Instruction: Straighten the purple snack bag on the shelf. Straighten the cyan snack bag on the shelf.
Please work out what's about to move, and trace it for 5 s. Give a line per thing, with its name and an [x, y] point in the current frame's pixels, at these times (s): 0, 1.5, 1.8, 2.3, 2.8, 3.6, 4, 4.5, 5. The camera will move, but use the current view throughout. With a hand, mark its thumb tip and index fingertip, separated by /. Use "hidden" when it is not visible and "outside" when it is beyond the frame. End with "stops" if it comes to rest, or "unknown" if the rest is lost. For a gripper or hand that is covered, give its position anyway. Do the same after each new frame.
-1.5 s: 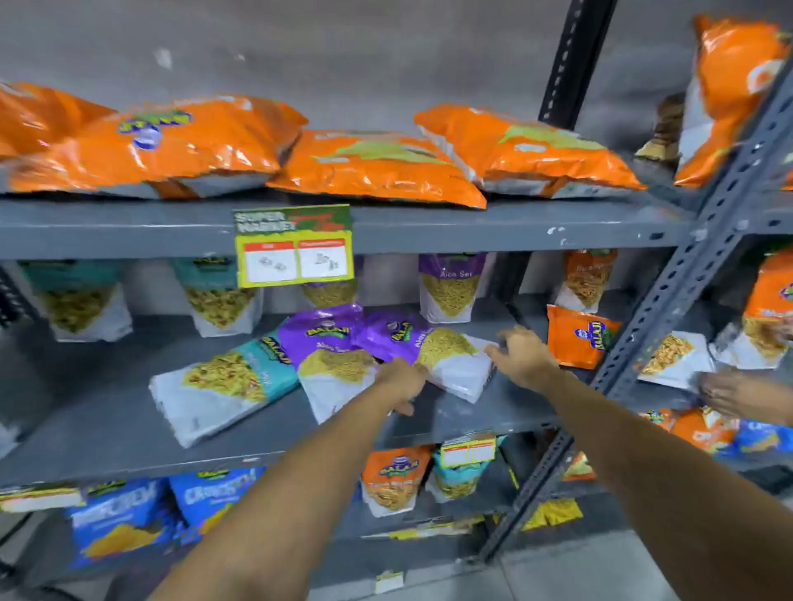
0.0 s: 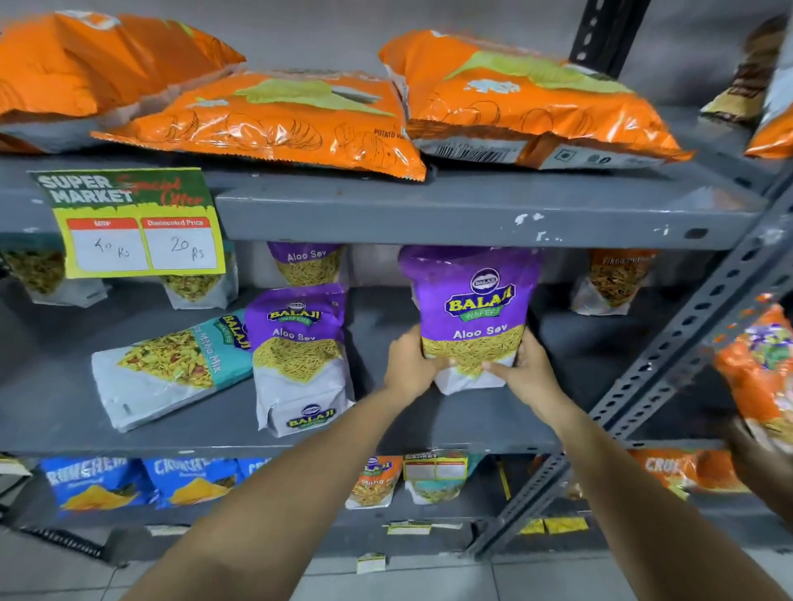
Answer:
purple Balaji Aloo Sev snack bag: [299, 356] [280, 365] [316, 323] [309, 326] stops
cyan Balaji Khatta Mitha Mix snack bag: [176, 364] [176, 364] [176, 364] [196, 360] [194, 359] [106, 331] [86, 323] [136, 324] [100, 337]
left hand: [454, 364]/[440, 341] [226, 425]/[222, 391] [266, 365]/[262, 339] [144, 339]/[155, 329] [141, 347]/[138, 352] [31, 388]/[23, 377] outside [73, 396]/[83, 362] [34, 410]/[40, 366]
right hand: [482, 369]/[493, 329] [295, 441]/[309, 407] [333, 373]/[339, 345] [282, 424]/[278, 423] [174, 372]/[190, 386] [92, 378]/[89, 355] [124, 277]/[125, 267] [101, 412]/[153, 363] [63, 426]/[126, 371]

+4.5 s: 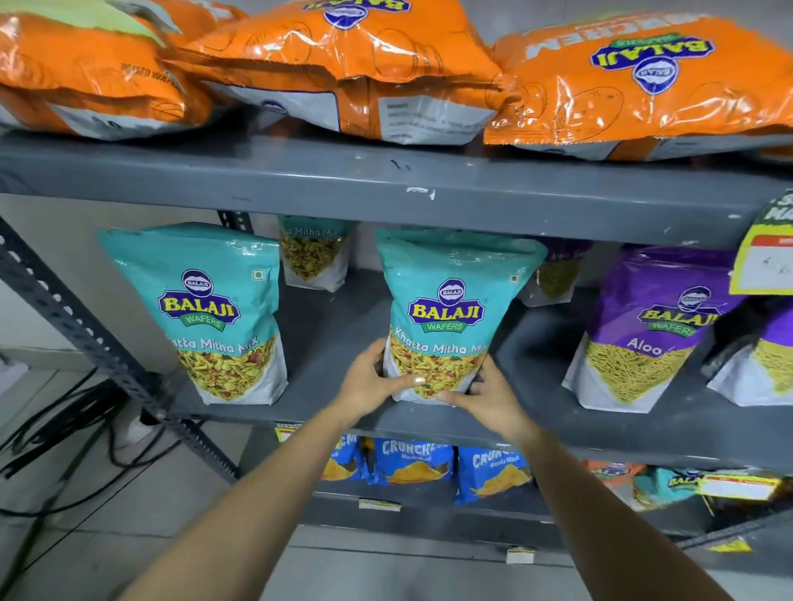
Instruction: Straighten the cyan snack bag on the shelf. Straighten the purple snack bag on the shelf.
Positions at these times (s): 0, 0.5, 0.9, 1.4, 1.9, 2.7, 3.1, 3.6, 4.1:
purple Balaji Aloo Sev snack bag: [768, 357] [768, 357] [768, 357] [768, 357] [768, 357] [768, 357] [783, 328] outside outside
purple Balaji Aloo Sev snack bag: [653, 331] [653, 331] [653, 331] [645, 339] [646, 359] stops
cyan Balaji Khatta Mitha Mix snack bag: [446, 316] [422, 327] [401, 338] stops
left hand: [421, 383]/[407, 349] [401, 395]/[375, 351] [462, 405]/[435, 423] [623, 396]/[584, 361] [609, 421]/[574, 388] [639, 431]/[638, 441] outside/[728, 372] [792, 425]/[756, 398] outside/[747, 399]
right hand: [437, 400]/[456, 354] [418, 411]/[441, 361] [559, 424]/[560, 418] [634, 406]/[654, 369] [629, 429]/[642, 403] [753, 427]/[777, 410] [790, 411]/outside outside outside

